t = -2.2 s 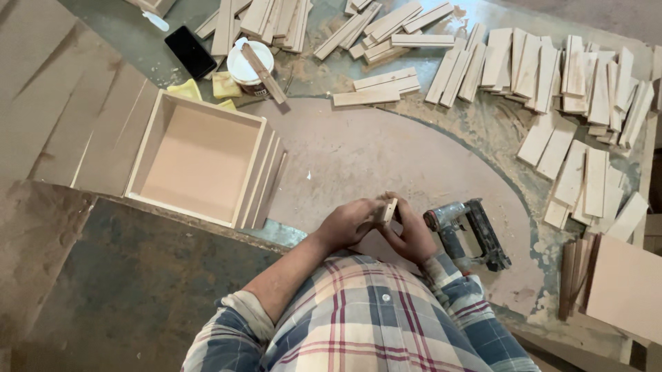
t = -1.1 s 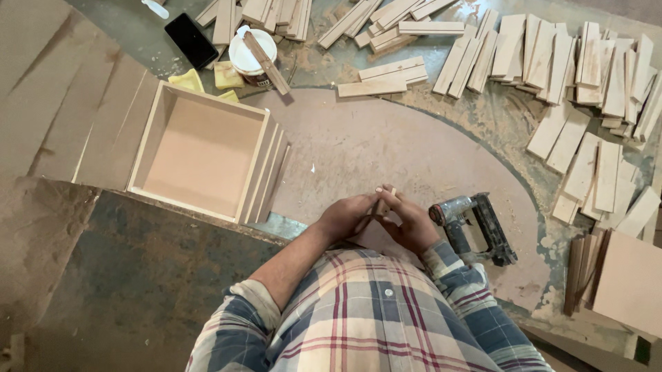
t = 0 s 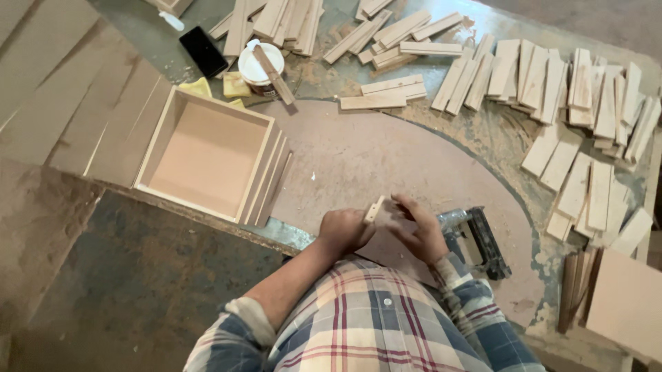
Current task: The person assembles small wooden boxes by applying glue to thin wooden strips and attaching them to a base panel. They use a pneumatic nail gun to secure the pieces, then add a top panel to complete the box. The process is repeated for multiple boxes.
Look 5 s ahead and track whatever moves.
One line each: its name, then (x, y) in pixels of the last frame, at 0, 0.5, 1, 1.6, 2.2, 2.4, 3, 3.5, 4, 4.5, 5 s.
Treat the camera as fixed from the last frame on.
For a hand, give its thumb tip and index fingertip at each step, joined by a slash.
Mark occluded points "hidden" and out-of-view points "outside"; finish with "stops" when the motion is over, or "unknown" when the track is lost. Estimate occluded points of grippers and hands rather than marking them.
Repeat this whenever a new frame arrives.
grooved pale wooden strip: (376, 211) (311, 235) (325, 236) (367, 203) (377, 208) (378, 210) (375, 209) (375, 212) stops
grooved pale wooden strip: (371, 210) (305, 235) (320, 236) (360, 204) (371, 208) (370, 210) (370, 208) (369, 211) stops
wooden glue spreader stick: (273, 74) (273, 74) (300, 96) (402, 216) (386, 248) (401, 224) (389, 240) (417, 208) (402, 224) (403, 226) (408, 218)
left hand: (371, 226)/(360, 225) (316, 243)/(310, 239) (328, 243)/(320, 240) (356, 220)/(340, 216) (361, 222)/(348, 217) (363, 224)/(346, 217) (360, 221)/(347, 216) stops
right hand: (390, 225)/(395, 200) (345, 154)/(348, 148) (302, 106)/(308, 104) (417, 236)/(410, 213) (420, 258)/(404, 241) (426, 250)/(410, 228) (425, 258)/(405, 236) (430, 235)/(422, 214) (425, 252)/(408, 233) (425, 248)/(413, 229) (430, 240)/(420, 217)

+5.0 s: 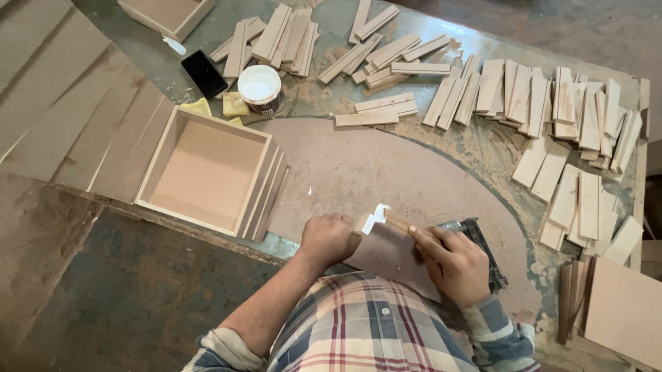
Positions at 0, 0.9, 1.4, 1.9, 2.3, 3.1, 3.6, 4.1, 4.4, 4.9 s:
grooved pale wooden strip: (368, 224) (360, 201) (360, 203) (356, 201) (359, 204) (341, 214) (332, 257) (368, 243) (399, 200) (382, 188)
grooved pale wooden strip: (362, 223) (361, 207) (361, 209) (356, 207) (357, 210) (333, 219) (311, 255) (338, 236) (339, 226) (311, 218)
wooden glue spreader stick: (405, 226) (423, 235) (414, 231) (406, 246) (423, 217) (405, 200) (281, 97) (288, 92) stops
left hand: (356, 235)/(344, 229) (342, 196)/(358, 206) (341, 198)/(359, 207) (339, 197)/(356, 206) (341, 199)/(358, 211) (335, 219)/(343, 228) (328, 260)/(330, 265) (358, 238)/(358, 240) (348, 226)/(348, 237) (354, 236)/(350, 234)
right hand: (428, 247)/(417, 226) (428, 253)/(428, 236) (421, 247)/(419, 234) (415, 254)/(411, 240) (430, 237)/(429, 218) (412, 222)/(410, 205) (297, 113)/(296, 100) (371, 249)/(371, 225) (400, 222)/(397, 209) (434, 246)/(431, 226)

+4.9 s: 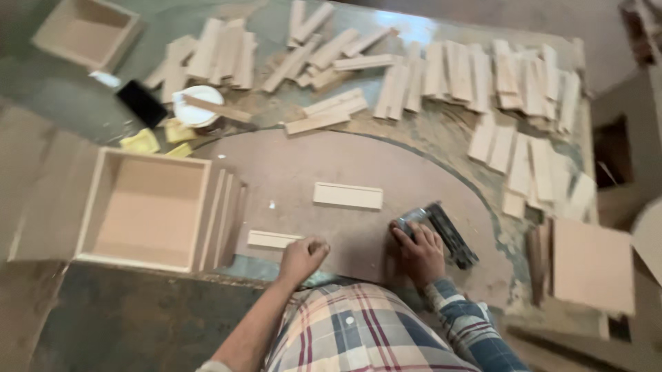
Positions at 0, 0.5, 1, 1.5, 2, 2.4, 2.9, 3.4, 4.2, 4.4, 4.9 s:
grooved pale wooden strip: (348, 195) (356, 209) (355, 219) (355, 225) (357, 223) (355, 211) (352, 219) (358, 227) stops
pneumatic nail gun: (437, 236) (452, 252) (457, 257) stops
square brown MDF panel: (593, 266) (593, 266) (587, 281) (577, 275) (608, 255) (409, 237) (373, 248) (363, 234) (364, 235) (366, 234) (364, 229)
left hand: (324, 248)/(321, 245) (338, 217)/(343, 193) (337, 229)/(331, 201) (343, 234)/(343, 206) (346, 233)/(348, 206) (365, 237)/(371, 228) (321, 231)/(322, 217) (324, 229)/(324, 222) (324, 225)/(327, 221) stops
right hand: (404, 248)/(398, 229) (454, 276)/(471, 261) (554, 298)/(575, 289) (530, 278)/(551, 269) (631, 288)/(632, 279) (457, 251)/(463, 237) (389, 254)/(386, 237) (382, 248)/(382, 231) (398, 250)/(395, 235) (398, 250)/(395, 235) (395, 245)/(394, 233)

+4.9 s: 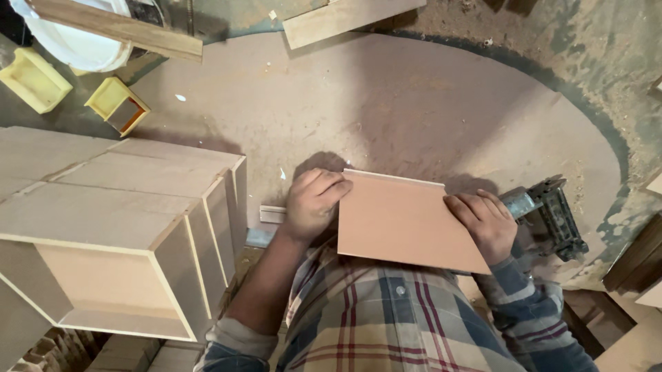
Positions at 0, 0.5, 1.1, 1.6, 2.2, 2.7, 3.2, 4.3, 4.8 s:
grooved pale wooden strip: (394, 178) (394, 178) (396, 184) (394, 176) (401, 192) (407, 208) stops
grooved pale wooden strip: (275, 215) (275, 215) (305, 200) (326, 171) (306, 203) (472, 338) outside (465, 279) (463, 274)
square brown MDF panel: (403, 220) (398, 206) (413, 175) (417, 158) (421, 172) (456, 320) (427, 241) (408, 219) (407, 216)
left hand: (340, 192)/(348, 183) (329, 201)/(324, 174) (304, 222)/(283, 201) (334, 195)/(312, 179) (319, 220)/(307, 199) (404, 301)/(405, 287) (371, 216)/(371, 199) (376, 198)/(385, 187) (372, 199)/(379, 195)
right hand: (447, 217)/(450, 196) (454, 224)/(458, 213) (409, 228)/(414, 205) (405, 215)/(413, 193) (403, 234)/(408, 208) (459, 359)/(438, 332) outside/(556, 343) (418, 316)/(400, 306) (422, 304)/(404, 293)

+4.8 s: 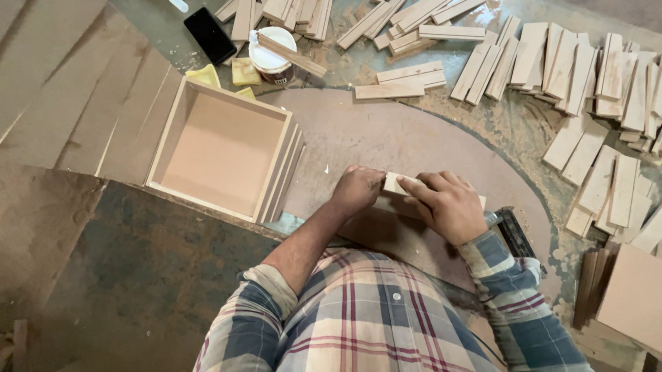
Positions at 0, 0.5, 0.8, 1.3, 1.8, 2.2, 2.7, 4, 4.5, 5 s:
grooved pale wooden strip: (434, 193) (426, 192) (421, 194) (413, 194) (417, 193) (420, 194) (427, 188) (428, 192) (424, 194) (424, 187)
square brown MDF panel: (398, 197) (402, 198) (417, 204) (411, 204) (412, 203) (413, 204) (414, 198) (418, 203) (414, 204) (412, 199)
left hand: (377, 183)/(381, 184) (375, 185)/(378, 181) (376, 197)/(373, 163) (379, 196)/(386, 172) (382, 195)/(390, 172) (386, 198)/(388, 171) (383, 189)/(377, 172) (394, 198)/(392, 172) (397, 197)/(402, 183) (394, 193)/(397, 178)
right hand: (411, 201)/(401, 181) (423, 207)/(426, 179) (468, 213)/(486, 191) (447, 210)/(450, 195) (453, 209)/(460, 191) (456, 207)/(465, 188) (462, 203)/(476, 190) (450, 212)/(479, 190) (428, 216)/(473, 187) (478, 222)/(477, 219)

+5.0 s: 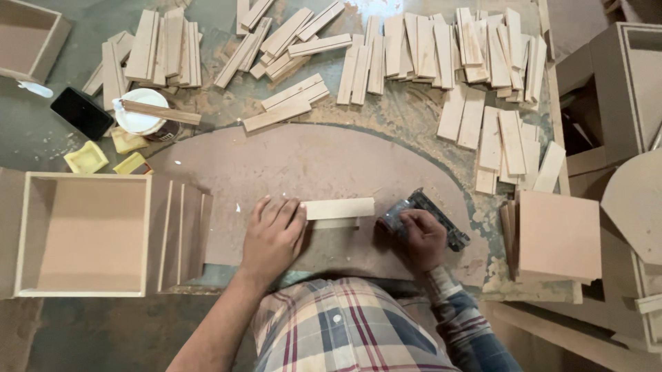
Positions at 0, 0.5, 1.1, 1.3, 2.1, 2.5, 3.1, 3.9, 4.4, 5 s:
pale wooden slat with groove: (444, 55) (444, 55) (451, 55) (458, 56) (476, 145) (446, 213) (410, 220) (420, 226) (411, 214) (395, 202)
narrow pale wooden slat with groove: (234, 61) (234, 61) (234, 61) (263, 63) (245, 82) (249, 141) (246, 147) (252, 179) (256, 224) (278, 208)
left hand: (304, 224)/(302, 208) (299, 179)/(292, 168) (251, 97)/(238, 84) (245, 95)/(236, 86) (228, 96)/(226, 100) (267, 186)/(267, 187) (284, 164)/(275, 143) (269, 201)/(251, 188) (274, 229)/(272, 222) (290, 221)/(287, 224)
right hand: (405, 218)/(405, 215) (453, 123)/(464, 123) (466, 103)/(479, 88) (464, 101)/(475, 86) (504, 177)/(514, 167) (468, 203)/(487, 186) (416, 225)/(423, 224) (409, 230)/(413, 228) (394, 216)/(399, 197) (372, 215)/(378, 215)

